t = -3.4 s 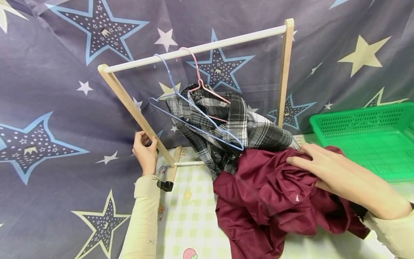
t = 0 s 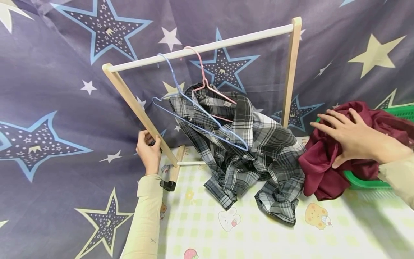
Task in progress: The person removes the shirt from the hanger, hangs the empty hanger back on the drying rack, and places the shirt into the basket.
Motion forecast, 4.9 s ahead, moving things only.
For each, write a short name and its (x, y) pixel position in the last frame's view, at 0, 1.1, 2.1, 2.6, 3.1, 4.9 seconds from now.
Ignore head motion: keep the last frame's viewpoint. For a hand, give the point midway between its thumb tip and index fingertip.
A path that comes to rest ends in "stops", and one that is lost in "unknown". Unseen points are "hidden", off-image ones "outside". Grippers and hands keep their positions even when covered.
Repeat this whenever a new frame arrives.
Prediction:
maroon shirt: (346, 151) (351, 152) hidden hidden (387, 141) hidden
right hand: (315, 146) (323, 137) unknown

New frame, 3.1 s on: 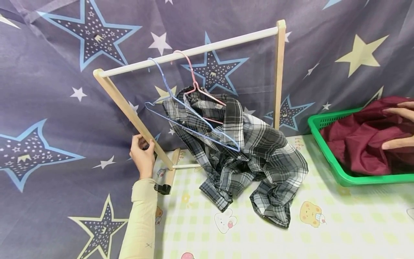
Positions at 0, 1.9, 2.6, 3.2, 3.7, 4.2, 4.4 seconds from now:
maroon shirt: (372, 139) hidden (354, 143) stops

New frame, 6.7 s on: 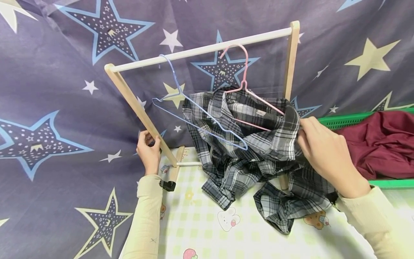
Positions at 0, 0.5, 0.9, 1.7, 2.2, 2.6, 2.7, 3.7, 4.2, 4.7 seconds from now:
black and gray plaid shirt: (256, 157) (257, 161) (256, 166) (256, 176) (254, 178) (253, 180) (252, 180) (251, 182) (254, 183) (255, 185)
pink hanger: (245, 108) (247, 124) (246, 136) (244, 150) (240, 156) (236, 158) (235, 158) (239, 162) (237, 160) (240, 165)
left hand: (151, 133) (151, 133) (156, 138) (207, 136) (220, 144) (224, 144) (226, 144) (229, 147) (226, 148) (229, 151)
right hand: (295, 129) (296, 144) (298, 158) (293, 168) (287, 170) (281, 172) (280, 171) (254, 164) (270, 169) (270, 172)

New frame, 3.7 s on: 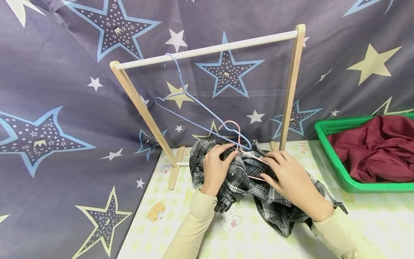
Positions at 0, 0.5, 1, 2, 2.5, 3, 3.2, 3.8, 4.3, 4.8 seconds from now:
pink hanger: (241, 163) (239, 161) (242, 166) (237, 163) (232, 159) (232, 159) (232, 159) (233, 161) (237, 161) (249, 161)
left hand: (232, 147) (229, 149) (232, 152) (226, 147) (218, 146) (217, 146) (219, 146) (223, 145) (230, 150) (227, 155)
right hand: (256, 165) (273, 170) (272, 174) (280, 180) (283, 182) (284, 186) (283, 185) (269, 171) (277, 167) (291, 164)

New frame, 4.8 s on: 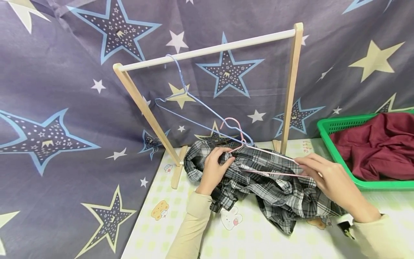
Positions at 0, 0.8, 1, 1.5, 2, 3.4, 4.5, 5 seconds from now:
pink hanger: (249, 160) (266, 158) (268, 158) (271, 157) (277, 151) (275, 153) (279, 124) (274, 107)
left hand: (228, 154) (221, 158) (217, 157) (213, 158) (210, 158) (151, 137) (158, 139) (158, 139)
right hand: (292, 162) (315, 162) (320, 163) (327, 163) (333, 162) (329, 163) (332, 143) (324, 126)

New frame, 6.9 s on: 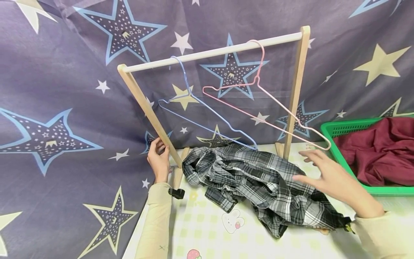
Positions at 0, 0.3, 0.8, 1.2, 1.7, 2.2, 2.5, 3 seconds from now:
black and gray plaid shirt: (258, 183) (258, 183) (258, 183) (258, 183) (251, 182) (246, 191) (246, 192) (246, 196)
right hand: (289, 164) (271, 168) (254, 168) (249, 168) (249, 170) (241, 183) (241, 190) (244, 193)

